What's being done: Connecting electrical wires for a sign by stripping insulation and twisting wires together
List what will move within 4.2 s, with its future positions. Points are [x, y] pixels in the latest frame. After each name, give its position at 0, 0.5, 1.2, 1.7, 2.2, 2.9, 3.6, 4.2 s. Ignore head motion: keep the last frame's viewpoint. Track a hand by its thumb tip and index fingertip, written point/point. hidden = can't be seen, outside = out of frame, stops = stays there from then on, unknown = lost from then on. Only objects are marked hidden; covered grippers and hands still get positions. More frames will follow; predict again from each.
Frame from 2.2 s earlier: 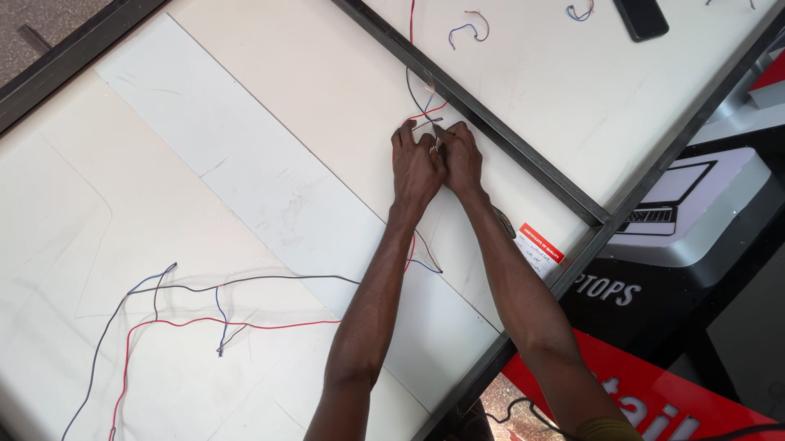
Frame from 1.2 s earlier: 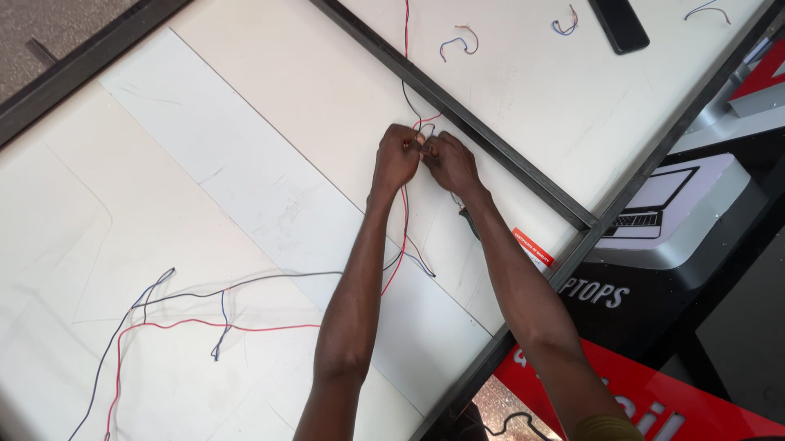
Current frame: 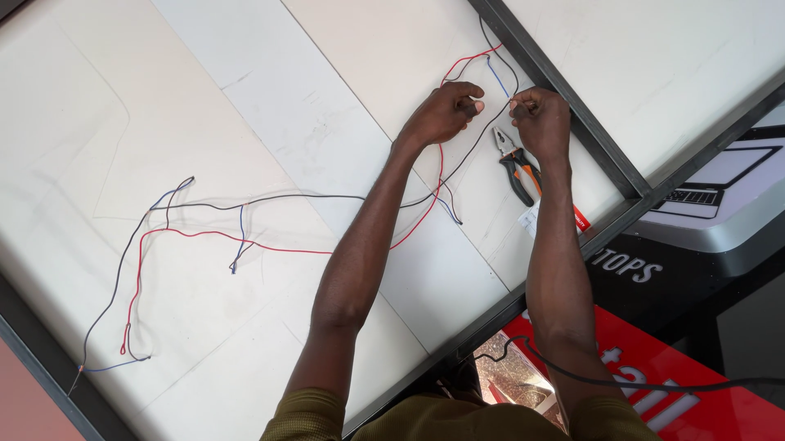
long black wire: [415, 202] [420, 199] [421, 202] [416, 210] [411, 217] [415, 208] [419, 203] [363, 210]
long red wire: [421, 220] [424, 217] [430, 216] [426, 220] [427, 225] [427, 220] [431, 214] [429, 205]
left hand: [479, 106]/[484, 97] [440, 149]/[452, 128] [444, 136]/[463, 108] [434, 125]/[465, 103] [458, 121]/[468, 102] [440, 124]/[467, 94] [428, 114]/[447, 84] [494, 106]/[499, 111]
right hand: [517, 105]/[509, 103] [523, 102]/[515, 97] [514, 90]/[513, 92] [500, 97]/[498, 100] [483, 94]/[482, 99] [497, 94]/[492, 92] [513, 86]/[513, 69] [516, 83]/[511, 76]

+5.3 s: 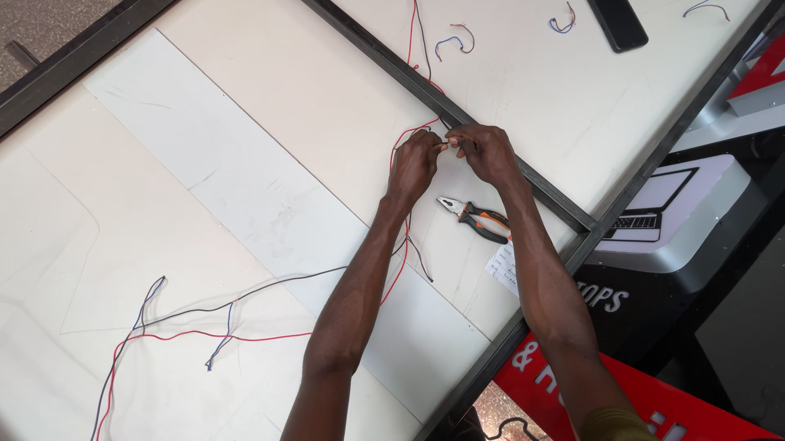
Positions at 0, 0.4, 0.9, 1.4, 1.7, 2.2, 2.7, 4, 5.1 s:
long black wire: [334, 269] [334, 270] [331, 270] [321, 274] [318, 276] [338, 270] [319, 271] stops
left hand: [444, 143]/[442, 147] [441, 149]/[445, 145] [441, 151]/[445, 149] [437, 147]/[442, 147] [430, 142]/[433, 141] [436, 153]/[442, 147] [435, 149]/[439, 155] [434, 152]/[437, 155] [427, 151]/[432, 156]
right hand: [461, 138]/[444, 135] [451, 134]/[442, 137] [451, 136]/[444, 139] [450, 157]/[445, 147] [438, 151]/[439, 144] [447, 141]/[443, 149] [445, 164]/[444, 150] [445, 169]/[439, 152] [439, 152]/[427, 147]

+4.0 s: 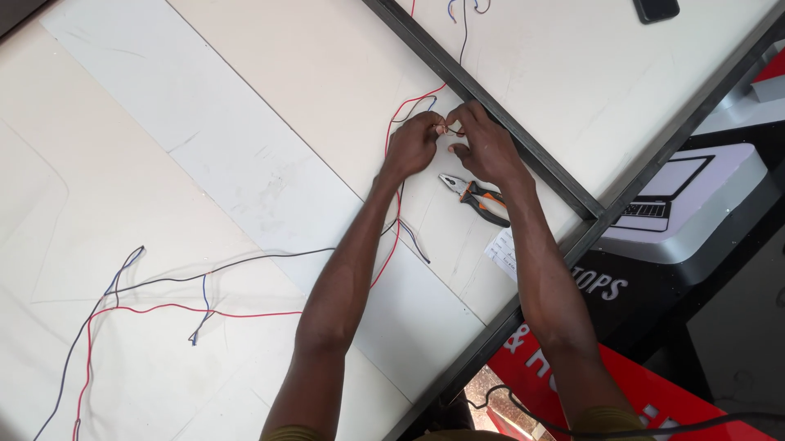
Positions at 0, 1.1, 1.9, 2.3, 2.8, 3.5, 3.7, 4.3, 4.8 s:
left hand: [442, 126]/[445, 129] [435, 125]/[441, 131] [429, 121]/[436, 124] [434, 128]/[438, 131] [428, 122]/[431, 125] [436, 130]/[439, 131] [436, 128]/[436, 131] [428, 125]/[434, 131] [425, 121]/[433, 124]
right hand: [454, 147]/[449, 128] [450, 127]/[437, 121] [440, 123]/[433, 112] [442, 119]/[442, 131] [437, 124]/[434, 117] [448, 118]/[444, 124] [454, 114]/[451, 105] [436, 129]/[437, 144] [433, 125]/[435, 128]

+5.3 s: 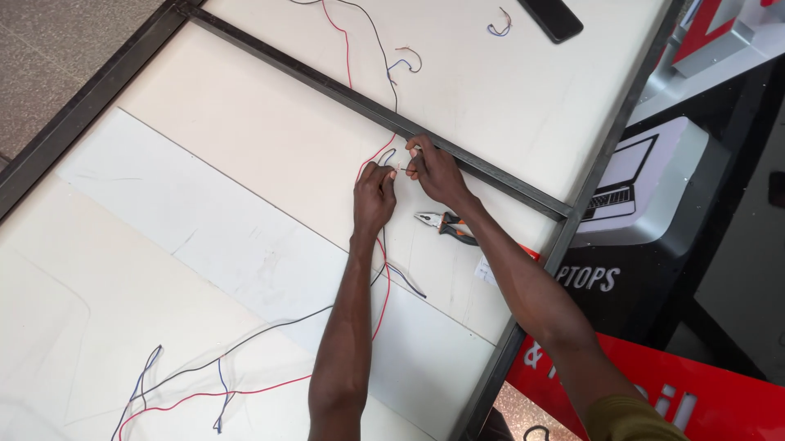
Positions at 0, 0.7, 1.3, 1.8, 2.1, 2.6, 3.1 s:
right hand: [416, 154]/[408, 151] [409, 189]/[400, 168] [399, 159]/[399, 174] [397, 167]/[396, 169] [402, 181]/[402, 173] [400, 162]/[402, 178] [394, 166]/[393, 167]

